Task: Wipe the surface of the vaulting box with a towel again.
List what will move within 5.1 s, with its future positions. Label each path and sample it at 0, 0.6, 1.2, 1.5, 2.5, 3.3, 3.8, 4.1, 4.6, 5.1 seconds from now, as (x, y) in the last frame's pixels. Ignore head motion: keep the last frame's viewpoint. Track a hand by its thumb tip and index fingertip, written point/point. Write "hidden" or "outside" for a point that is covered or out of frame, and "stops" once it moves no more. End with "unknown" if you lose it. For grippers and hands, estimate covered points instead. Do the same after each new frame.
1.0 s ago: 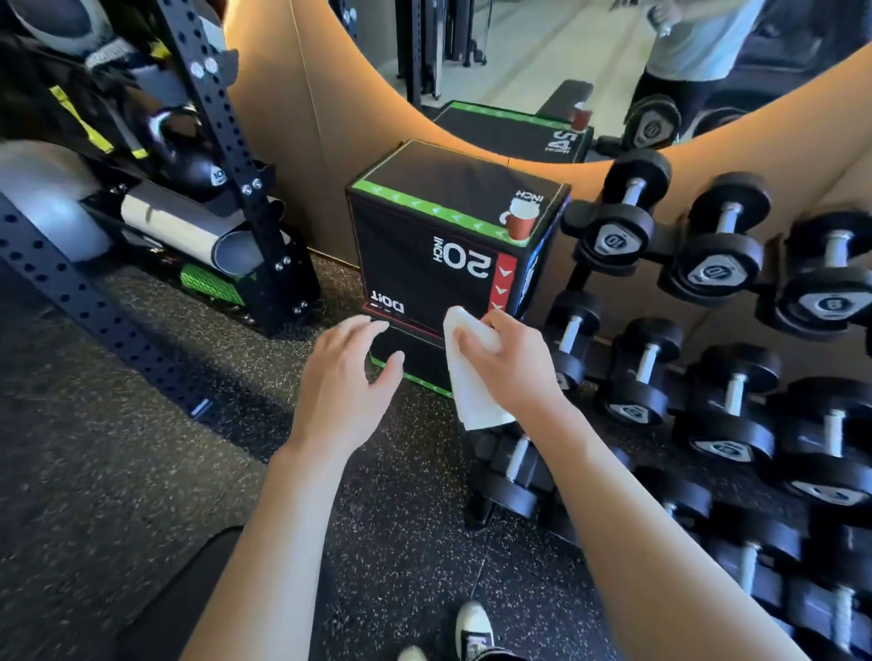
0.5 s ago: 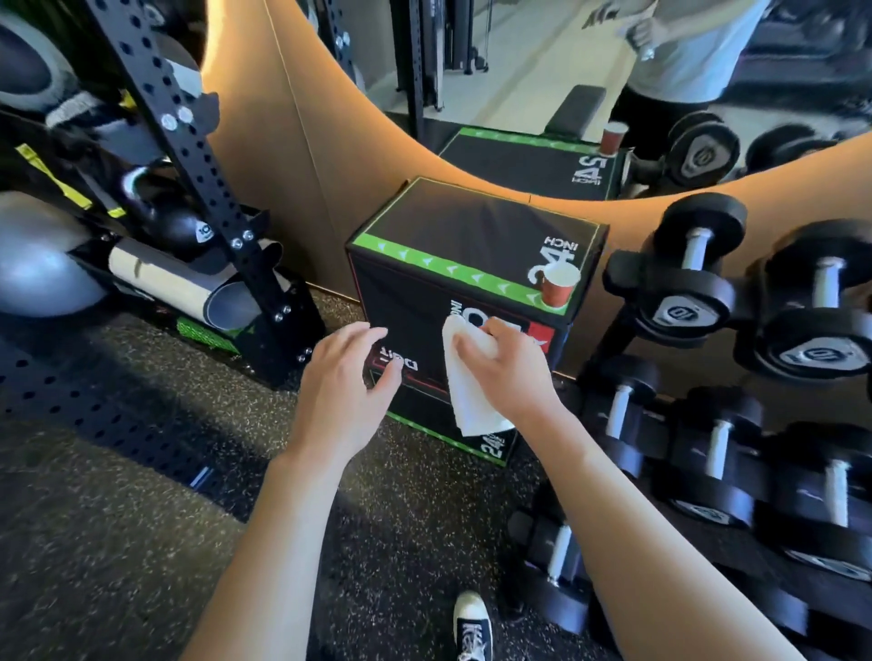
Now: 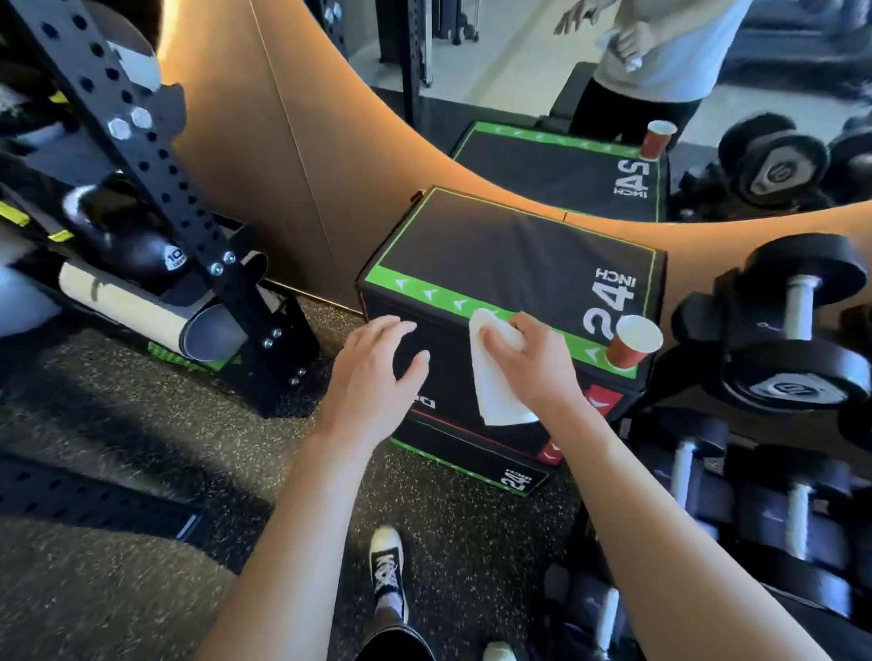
white towel: (496, 369) (468, 273) (478, 259) (473, 264) (478, 272) (476, 269) (473, 266) (471, 259) (453, 213) (453, 207)
left hand: (420, 351)/(410, 325) (415, 254)/(416, 240) (451, 256)/(449, 251) (462, 260)/(456, 257) (469, 264)/(472, 249) (449, 264)/(458, 254) (448, 270)/(459, 255) (450, 276)/(460, 260) (433, 229)/(444, 212) (425, 222)/(425, 206)
right hand: (488, 329)/(509, 349) (471, 243)/(482, 263) (477, 241)/(488, 250) (484, 250)/(486, 249) (486, 263)/(512, 250) (512, 257)/(510, 249) (481, 276)/(487, 262) (463, 278)/(478, 256) (446, 229)/(460, 209) (443, 222)/(455, 207)

